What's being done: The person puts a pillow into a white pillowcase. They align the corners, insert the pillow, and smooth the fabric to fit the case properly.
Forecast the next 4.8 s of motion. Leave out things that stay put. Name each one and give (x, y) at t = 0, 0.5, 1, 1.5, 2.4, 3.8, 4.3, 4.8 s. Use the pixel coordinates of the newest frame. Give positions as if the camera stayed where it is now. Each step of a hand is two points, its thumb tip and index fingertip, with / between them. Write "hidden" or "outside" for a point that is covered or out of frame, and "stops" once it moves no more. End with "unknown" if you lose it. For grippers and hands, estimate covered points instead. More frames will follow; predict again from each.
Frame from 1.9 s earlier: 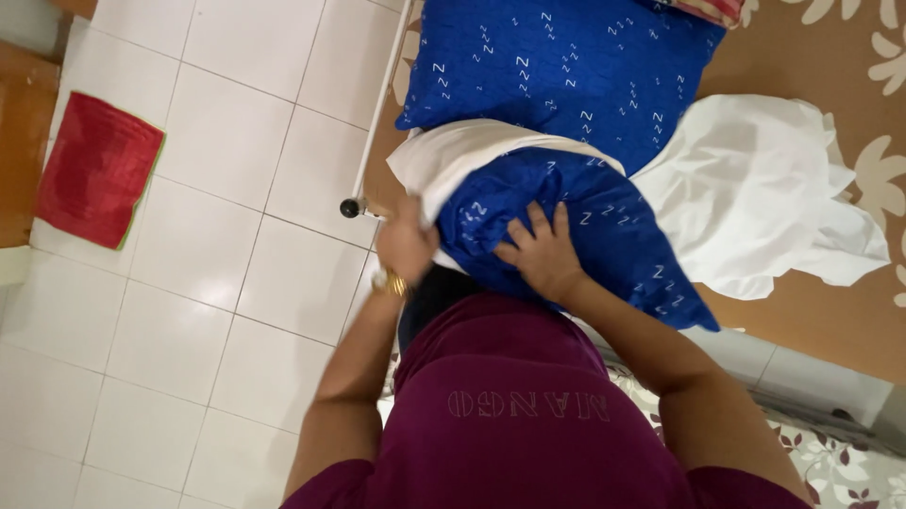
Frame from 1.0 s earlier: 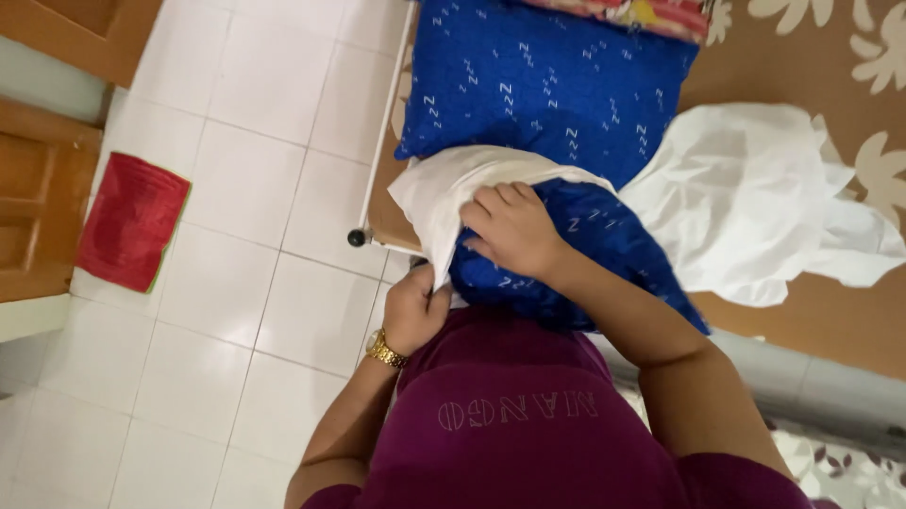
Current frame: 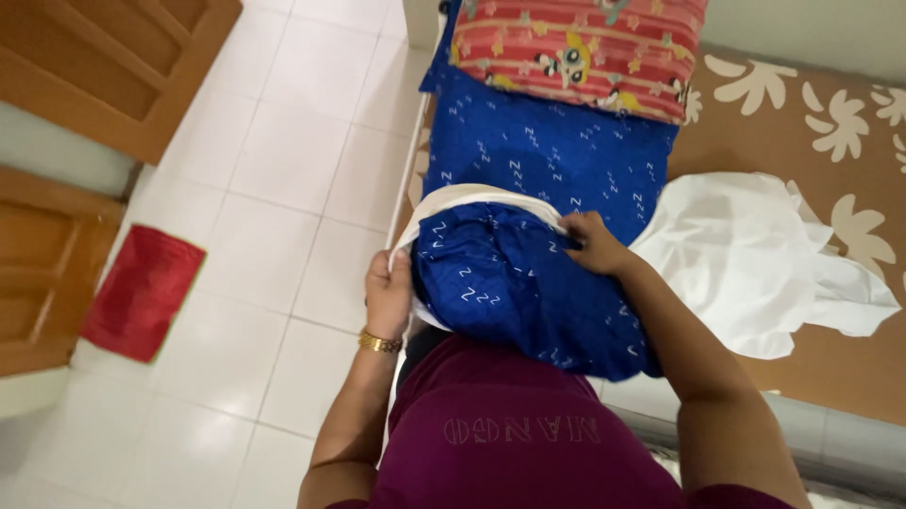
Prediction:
blue pillow with Z pattern: (517, 283) (473, 255) (441, 226) (435, 219) (478, 235) (508, 293) (503, 277) (523, 301)
white pillowcase: (474, 198) (446, 186) (455, 171) (457, 158) (431, 302) (420, 321) (450, 323) (497, 213)
left hand: (401, 253)/(410, 259) (507, 350)/(530, 295) (465, 267)/(496, 233) (476, 270)/(488, 243) (387, 283)/(382, 292) (480, 265)/(485, 223) (426, 197)/(431, 189) (460, 235)/(463, 232)
right hand: (564, 253)/(558, 224) (553, 252)/(549, 245) (534, 275)/(539, 272) (538, 275)/(542, 253) (603, 257)/(653, 237) (463, 374)/(466, 365) (625, 256)/(638, 256) (591, 229)/(592, 202)

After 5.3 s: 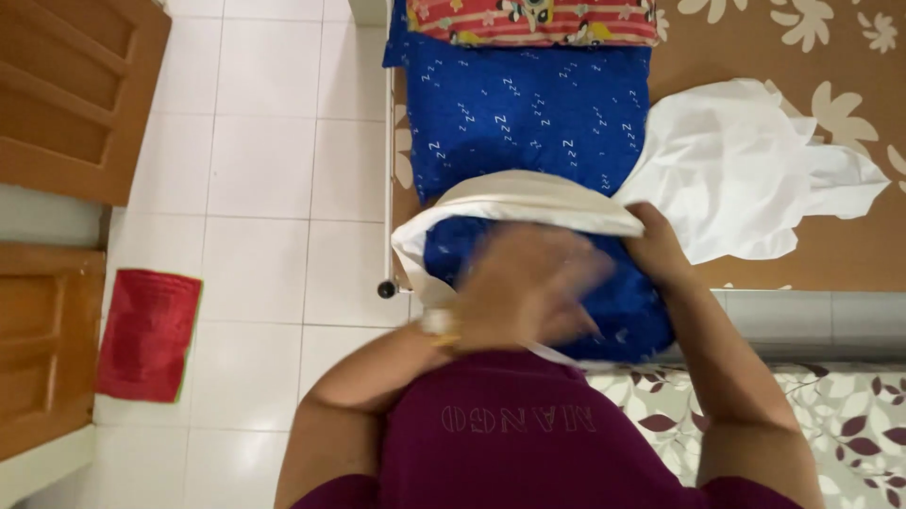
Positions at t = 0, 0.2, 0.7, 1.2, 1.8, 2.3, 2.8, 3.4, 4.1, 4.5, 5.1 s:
blue pillow with Z pattern: (566, 283) (503, 260) (451, 252) (488, 254) (486, 254) (473, 252) (485, 218) (518, 234) (468, 265) (474, 258) (483, 245)
white pillowcase: (517, 201) (500, 196) (491, 200) (471, 186) (476, 197) (484, 202) (490, 182) (509, 184) (496, 211) (478, 199) (485, 188)
left hand: (573, 304)/(581, 256) (543, 298)/(560, 258) (516, 244)/(508, 224) (470, 279)/(430, 230) (482, 258)/(454, 217) (428, 219)/(422, 205) (430, 222)/(429, 212) (440, 241)/(432, 234) (551, 268)/(553, 254) (504, 233)/(498, 202) (424, 281)/(425, 286)
right hand: (617, 228)/(616, 212) (601, 207)/(602, 185) (560, 252)/(544, 237) (554, 189)/(538, 164) (502, 246)/(486, 229) (495, 270)/(486, 265) (482, 268)/(467, 221) (555, 185)/(528, 167) (580, 205)/(559, 195) (583, 222)/(572, 221) (568, 274)/(563, 239)

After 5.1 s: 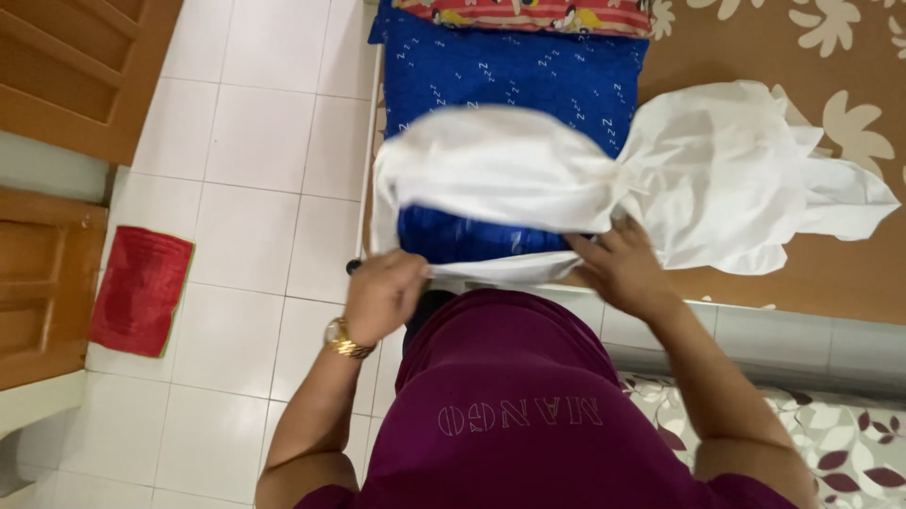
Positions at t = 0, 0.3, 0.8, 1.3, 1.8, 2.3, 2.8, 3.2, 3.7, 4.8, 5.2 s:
blue pillow with Z pattern: (488, 236) (477, 218) (503, 247) (515, 267) (483, 261) (479, 260) (433, 267) (404, 237) (445, 215) hidden hidden
white pillowcase: (495, 177) (515, 175) (523, 188) (498, 202) (472, 196) (478, 196) (442, 202) (466, 190) (502, 182) (512, 212) (513, 245)
left hand: (424, 269)/(424, 274) (414, 245)/(405, 253) (485, 182)/(501, 166) (468, 221)/(465, 194) (365, 211)/(366, 199) (412, 224)/(413, 218) (538, 261)/(543, 263) (499, 288)/(497, 271) (405, 237)/(397, 243) (342, 184)/(339, 186) (361, 318)/(355, 313)
right hand: (573, 273)/(571, 237) (604, 286)/(596, 276) (554, 352)/(541, 344) (551, 172)/(561, 139) (562, 224)/(587, 170) (617, 235)/(610, 212) (594, 229)/(587, 216) (634, 217)/(626, 209) (620, 205)/(614, 186) (701, 226)/(710, 249) (681, 358)/(684, 330)

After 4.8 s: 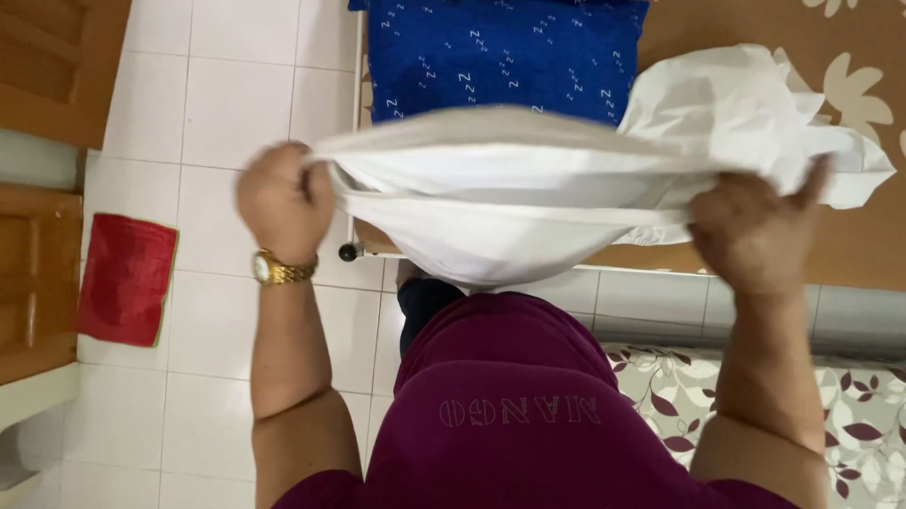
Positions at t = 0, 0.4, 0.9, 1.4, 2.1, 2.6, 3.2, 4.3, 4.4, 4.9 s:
white pillowcase: (503, 191) (505, 224) (515, 186) (506, 229) (515, 172) (492, 79) (505, 82) (519, 176) (526, 175) (452, 178)
left hand: (318, 164)/(315, 166) (350, 301)/(344, 295) (347, 134)/(357, 114) (417, 214)/(417, 216) (397, 163)/(381, 146) (375, 66)/(355, 50) (394, 198)/(392, 201) (403, 132)/(414, 146) (387, 124)/(397, 141) (332, 152)/(335, 165)
right hand: (707, 199)/(715, 224) (679, 336)/(683, 308) (619, 231)/(619, 212) (586, 203)/(589, 198) (653, 169)/(621, 163) (679, 86)/(660, 85) (583, 132)/(583, 129) (479, 296)/(482, 290) (476, 296)/(480, 285) (466, 245)/(476, 217)

